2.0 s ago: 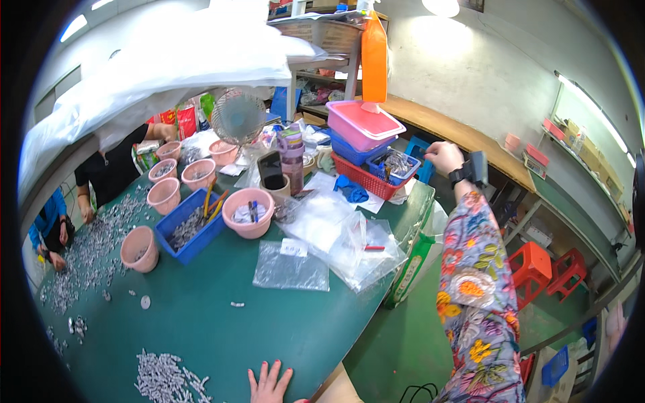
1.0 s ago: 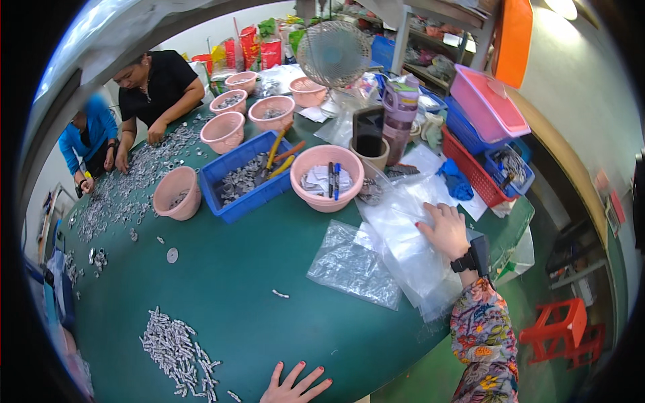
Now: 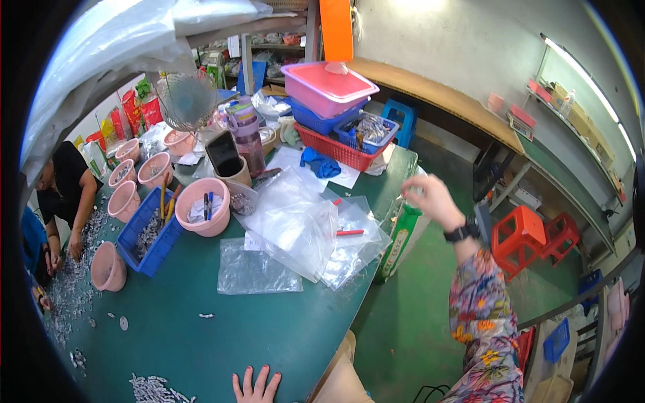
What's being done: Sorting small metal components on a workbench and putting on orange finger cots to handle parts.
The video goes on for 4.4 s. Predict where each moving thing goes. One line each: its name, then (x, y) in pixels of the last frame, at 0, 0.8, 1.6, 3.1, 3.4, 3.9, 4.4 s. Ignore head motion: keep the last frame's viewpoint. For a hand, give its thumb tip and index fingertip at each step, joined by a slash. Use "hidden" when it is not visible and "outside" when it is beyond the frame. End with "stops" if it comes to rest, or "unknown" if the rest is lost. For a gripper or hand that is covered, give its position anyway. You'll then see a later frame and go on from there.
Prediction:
grey patterned cloth: (370, 129) (386, 120) (382, 68) (374, 220) (375, 226) (376, 229) (376, 118)
left hand: outside/(276, 377) outside/(274, 383) (383, 174)/(320, 133) (335, 199)/(356, 195) (346, 206)/(360, 199) (343, 207)/(362, 199) (382, 122)/(370, 110)
right hand: (407, 195)/(405, 191) (396, 113)/(394, 112) (398, 104)/(377, 83) (354, 154)/(344, 152) (353, 162)/(342, 161) (367, 127)/(363, 125) (437, 128)/(433, 129)

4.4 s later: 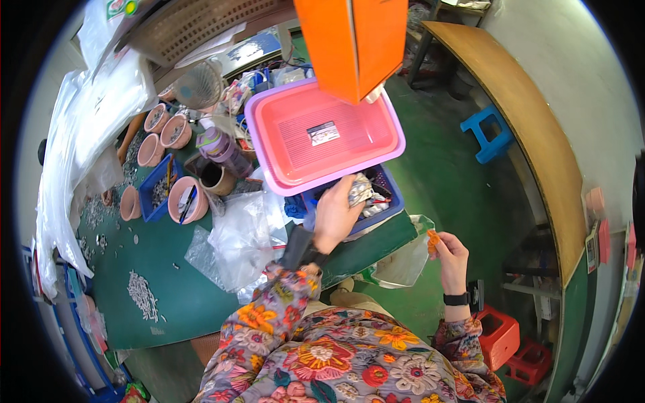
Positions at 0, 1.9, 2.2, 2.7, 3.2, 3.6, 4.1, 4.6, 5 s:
grey patterned cloth: (361, 189) (342, 198) (342, 198) (342, 198) (342, 198) (342, 198) (342, 198) (342, 198) hidden
orange finger cot: hidden hidden (187, 271) (167, 273) (185, 262) (207, 276) (194, 281) (195, 296) (177, 265)
small silver metal part: (175, 265) (175, 265) (175, 265) (175, 265) (175, 265) (167, 278) (131, 315) (172, 301) (161, 287)
left hand: (361, 200)/(356, 178) (189, 279)/(194, 275) (176, 278)/(180, 277) (169, 311)/(170, 309) (168, 309)/(170, 307) (174, 278)/(171, 275) (138, 313)/(135, 311) (176, 300)/(176, 299) (142, 292)/(142, 290)
right hand: (437, 240)/(434, 235) (194, 281)/(191, 279) (188, 270)/(187, 268) (167, 273)/(168, 274) (185, 262)/(187, 262) (208, 277)/(208, 277) (194, 282)/(194, 281) (195, 295)/(195, 293) (177, 267)/(177, 264)

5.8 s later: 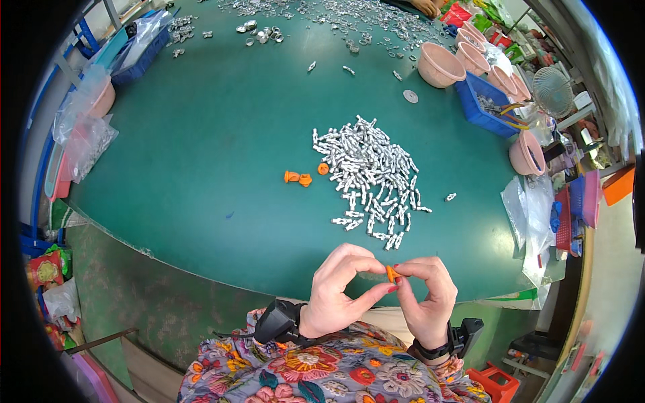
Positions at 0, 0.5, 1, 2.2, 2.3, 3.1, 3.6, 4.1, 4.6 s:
orange finger cot: (392, 273) (378, 290) (412, 293) (410, 265) (409, 264) (392, 261) (394, 264) (286, 159) (304, 148)
left hand: (387, 286)/(382, 270) (368, 298)/(374, 291) (391, 289)/(408, 293) (382, 303)/(412, 263) (381, 303)/(411, 263) (378, 313)/(408, 269) (377, 306)/(408, 279) (296, 172)/(295, 154) (321, 173)/(316, 146)
right hand: (397, 280)/(399, 271) (367, 310)/(381, 292) (393, 304)/(404, 280) (406, 290)/(382, 275) (408, 287)/(385, 272) (384, 289)/(362, 285) (379, 291)/(364, 282) (482, 248)/(468, 243) (463, 258)/(460, 254)

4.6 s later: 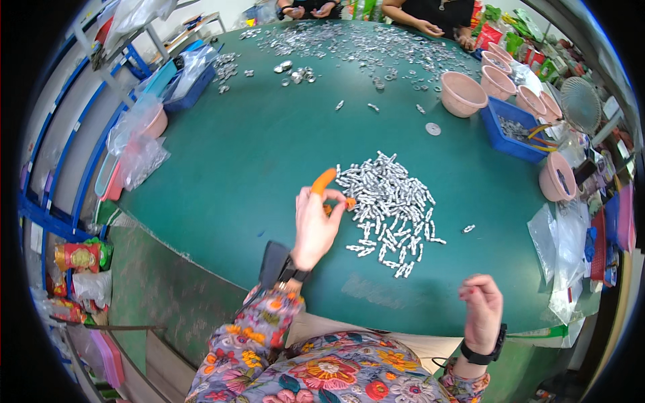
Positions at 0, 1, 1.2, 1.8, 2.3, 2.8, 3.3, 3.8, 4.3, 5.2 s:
orange finger cot: (350, 204) (401, 295) (408, 286) (418, 277) (410, 275) (395, 249) (389, 253) (376, 244) (365, 240) (386, 343)
left hand: (339, 203)/(334, 179) (384, 294)/(389, 262) (380, 286)/(386, 256) (377, 301)/(381, 249) (376, 313)/(385, 254) (378, 302)/(379, 249) (345, 264)/(370, 236) (301, 262)/(345, 218) (303, 266)/(349, 226) (361, 350)/(386, 346)
right hand: (469, 288)/(466, 284) (385, 301)/(393, 281) (394, 299)/(400, 272) (404, 298)/(400, 272) (398, 296)/(386, 277) (396, 281)/(397, 272) (387, 282)/(394, 277) (377, 293)/(379, 289) (375, 269)/(377, 262) (386, 327)/(381, 318)

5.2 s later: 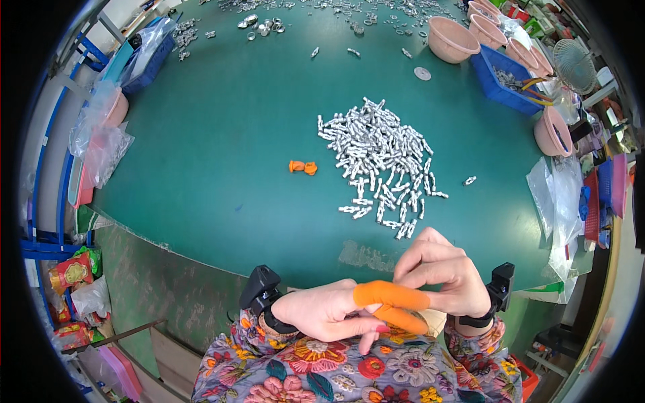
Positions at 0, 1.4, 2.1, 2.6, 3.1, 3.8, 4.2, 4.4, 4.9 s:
orange finger cot: (296, 166) (301, 168) (379, 199) (379, 198) (372, 211) (361, 203) (362, 201) (365, 201) (374, 192)
left hand: (375, 331)/(401, 323) (284, 173)/(295, 153) (380, 216)/(385, 198) (365, 207)/(385, 196) (374, 226)/(390, 200) (366, 225)/(398, 194) (368, 227)/(400, 199) (378, 228)/(400, 206) (361, 234)/(354, 226)
right hand: (400, 302)/(396, 294) (427, 242)/(429, 236) (401, 223)/(409, 214) (389, 228)/(398, 218) (415, 259)/(413, 230) (470, 240)/(433, 216) (470, 230)/(436, 206) (470, 225)/(438, 203) (472, 234)/(416, 195)

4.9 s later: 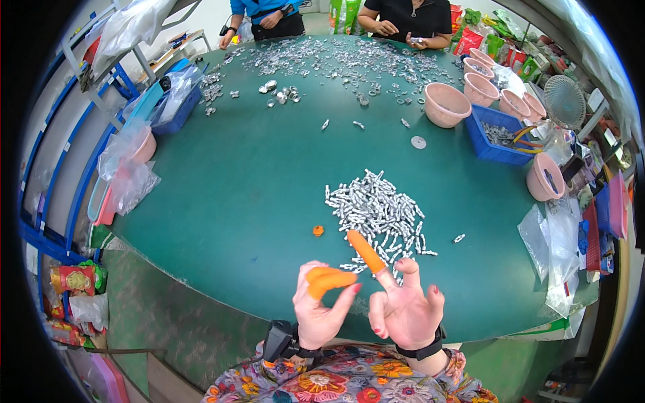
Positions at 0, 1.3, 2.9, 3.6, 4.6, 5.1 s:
orange finger cot: (366, 252) (363, 269) (402, 340) (398, 332) (390, 339) (449, 279)
left hand: (355, 285)/(349, 278) (365, 291)/(363, 286) (384, 330)/(388, 320) (383, 321)/(387, 311) (381, 318)/(379, 313) (339, 193)/(327, 178)
right hand: (445, 283)/(398, 253) (442, 261)/(391, 237) (471, 302)/(375, 283) (448, 299)/(367, 282) (415, 348)/(362, 307) (462, 274)/(444, 262)

